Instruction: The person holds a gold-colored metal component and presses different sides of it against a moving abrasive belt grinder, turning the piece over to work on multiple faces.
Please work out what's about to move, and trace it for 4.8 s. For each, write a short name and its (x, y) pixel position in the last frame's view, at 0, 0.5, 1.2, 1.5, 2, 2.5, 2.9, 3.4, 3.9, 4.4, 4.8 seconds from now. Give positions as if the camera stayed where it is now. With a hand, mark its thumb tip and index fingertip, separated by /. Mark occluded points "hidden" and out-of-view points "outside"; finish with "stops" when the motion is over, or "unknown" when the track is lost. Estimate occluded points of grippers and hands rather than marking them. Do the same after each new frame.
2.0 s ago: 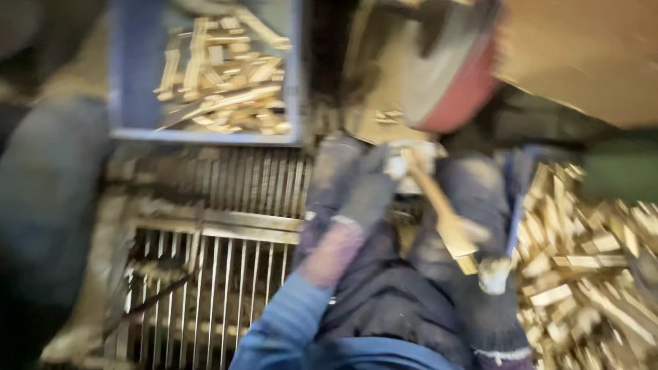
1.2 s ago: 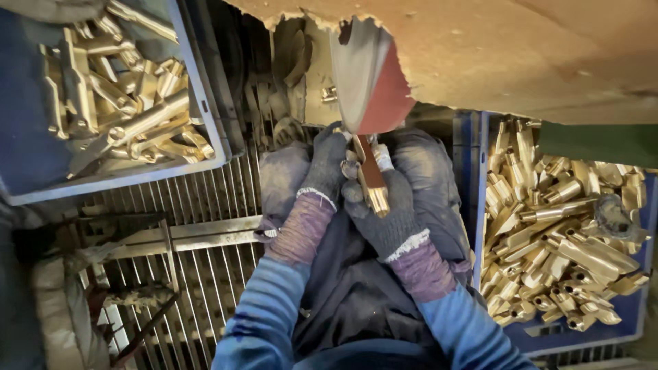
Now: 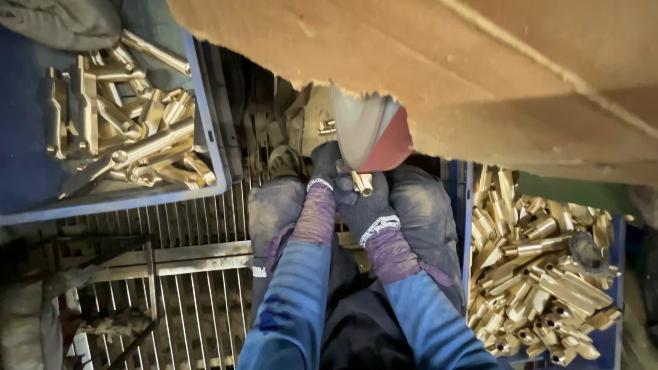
brass lever handle: (360, 175) (373, 242) (369, 362) (312, 279) (97, 142) (104, 116) stops
worn gray cloth pad: hidden (355, 171) (329, 264) (254, 245) (137, 161) (264, 246) (324, 271) (354, 257) (355, 257) (360, 253) (358, 249)
left hand: (338, 144)/(344, 149) (342, 171)/(347, 161) (318, 286)/(305, 257) (251, 244)/(242, 221) (99, 165)/(99, 173) (277, 259)/(266, 240) (322, 282)/(315, 243) (353, 268)/(354, 236) (357, 265)/(360, 236) stops
right hand: (366, 161)/(349, 160) (389, 235)/(357, 228) (381, 308)/(344, 320) (386, 261)/(353, 269) (367, 241)/(345, 239) (342, 330)/(330, 307) (319, 323)/(313, 294) (434, 313)/(435, 288) (481, 299)/(481, 296) (471, 285)/(465, 283) (468, 275)/(464, 272)

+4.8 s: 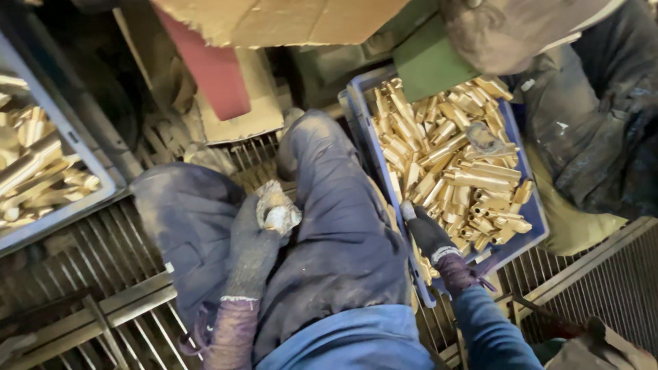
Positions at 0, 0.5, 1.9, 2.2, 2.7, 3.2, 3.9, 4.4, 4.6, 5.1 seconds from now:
brass lever handle: hidden hidden (273, 234) (287, 230) (294, 220) (282, 217) (290, 191) (290, 138) (289, 136) (281, 132)
worn gray cloth pad: (277, 207) (279, 210) (207, 227) (212, 225) (223, 230) (224, 234) (226, 185) (264, 161) (266, 162) (260, 163)
left hand: (278, 222)/(275, 191) (281, 213)/(274, 187) (232, 260)/(194, 205) (250, 253)/(216, 208) (262, 260)/(230, 212) (227, 227)/(218, 201) (241, 202)/(220, 169) (252, 151)/(255, 134) (254, 149)/(255, 134) (245, 153)/(246, 140)
right hand: (408, 208)/(409, 210) (407, 221)/(407, 218) (309, 249)/(303, 220) (320, 251)/(322, 212) (322, 227)/(335, 171) (344, 184)/(329, 209) (326, 215)/(339, 173) (302, 149)/(322, 118) (296, 143)/(318, 115) (297, 139)/(327, 107)

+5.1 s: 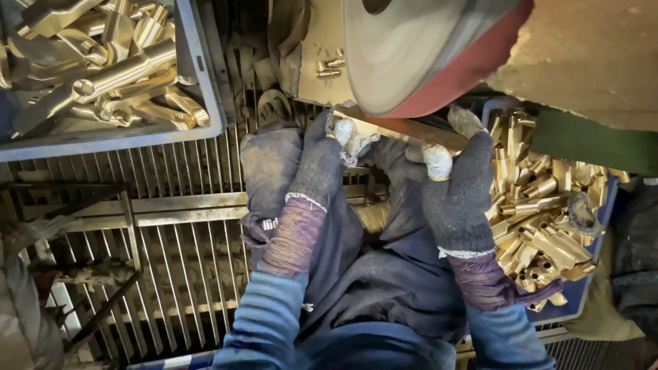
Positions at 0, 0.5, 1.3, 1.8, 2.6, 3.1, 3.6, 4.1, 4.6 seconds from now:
brass lever handle: (403, 126) (409, 134) (404, 130) (402, 130) (404, 131) (403, 128) (406, 124) (421, 133) (411, 250)
worn gray cloth pad: (356, 142) (364, 146) (360, 143) (360, 140) (362, 144) (364, 141) (366, 138) (375, 141) (331, 246)
left hand: (347, 127)/(350, 110) (350, 123)/(350, 108) (347, 123)/(345, 107) (346, 125)/(342, 108) (347, 128)/(342, 111) (353, 126)/(347, 107) (357, 124)/(351, 104) (372, 130)/(366, 105) (363, 265)/(335, 207)
right hand: (430, 149)/(476, 128) (438, 150)/(458, 129) (434, 142)/(454, 123) (433, 139)/(456, 124) (433, 142)/(453, 135) (431, 130)/(455, 126) (440, 131)/(457, 127) (463, 155)/(476, 138) (467, 277)/(479, 225)

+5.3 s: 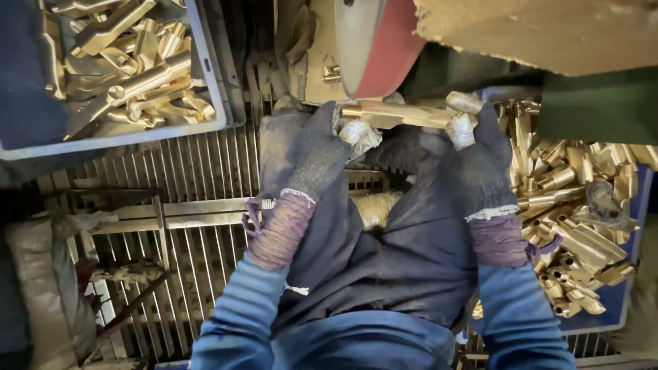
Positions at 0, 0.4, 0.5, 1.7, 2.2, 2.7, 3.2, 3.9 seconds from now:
brass lever handle: (401, 115) (399, 113) (407, 140) (401, 213) (405, 142) (402, 126) (383, 119) (404, 126)
worn gray cloth pad: (360, 137) (359, 138) (347, 142) (340, 190) (357, 144) (360, 134) (347, 131) (365, 131)
left hand: (363, 128)/(354, 110) (359, 122)/(353, 114) (352, 143)/(347, 114) (353, 198)/(349, 161) (354, 133)/(360, 115) (346, 135)/(358, 109) (338, 125)/(343, 105) (352, 130)/(360, 106)
right hand: (457, 118)/(455, 101) (446, 121)/(449, 112) (439, 158)/(457, 128) (431, 273)/(449, 214) (417, 169)/(454, 141) (404, 147)/(443, 117) (384, 136)/(425, 115) (396, 140)/(442, 124)

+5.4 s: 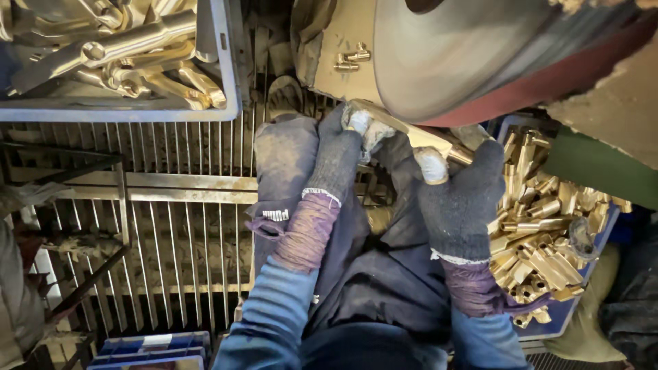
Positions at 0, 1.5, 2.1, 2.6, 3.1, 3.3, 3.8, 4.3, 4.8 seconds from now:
brass lever handle: (411, 132) (442, 138) (416, 263) (415, 262) (446, 202) (457, 147) (448, 123) (415, 240) (414, 245)
worn gray cloth pad: (372, 131) (397, 130) (372, 225) (373, 225) (385, 195) (396, 153) (404, 140) (373, 222) (365, 193)
left hand: (366, 121)/(371, 104) (389, 118)/(393, 109) (377, 247)/(379, 195) (377, 246)/(372, 197) (393, 201)/(397, 156) (395, 145)/(398, 120) (408, 128)/(401, 118) (373, 218)/(383, 178) (357, 203)/(357, 167)
right hand: (414, 149)/(468, 137) (456, 165)/(493, 154) (415, 307)/(466, 282) (413, 302)/(464, 280) (467, 234)/(502, 202) (496, 178)/(509, 151) (503, 135)/(496, 131) (416, 279)/(459, 249) (450, 300)/(428, 256)

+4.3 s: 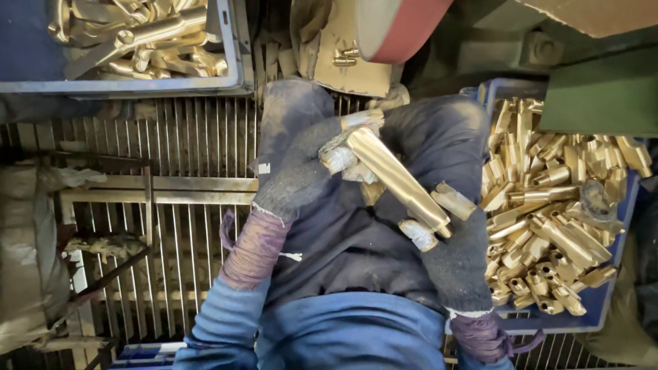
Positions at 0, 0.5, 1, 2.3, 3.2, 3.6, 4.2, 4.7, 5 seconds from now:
brass lever handle: (399, 182) (399, 188) (409, 149) (379, 90) (391, 89) (398, 166) (387, 165) (369, 121) (369, 122)
worn gray cloth pad: (357, 159) (353, 144) (366, 128) (359, 105) (368, 96) (368, 116) (383, 110) hidden hidden
left hand: (356, 153)/(365, 120) (346, 153)/(346, 121) (356, 111)/(365, 99) (346, 85)/(354, 86) (354, 71)/(365, 73) (352, 112)/(357, 93) (365, 104)/(372, 89) (354, 99)/(355, 97) (353, 94)/(354, 98)
right hand: (406, 227)/(446, 197) (433, 231)/(416, 204) (412, 192)/(441, 160) (369, 75)/(378, 76) (384, 80)/(394, 78) (397, 209)/(421, 169) (422, 159)/(370, 154) (381, 102)/(360, 99) (349, 116)/(360, 100)

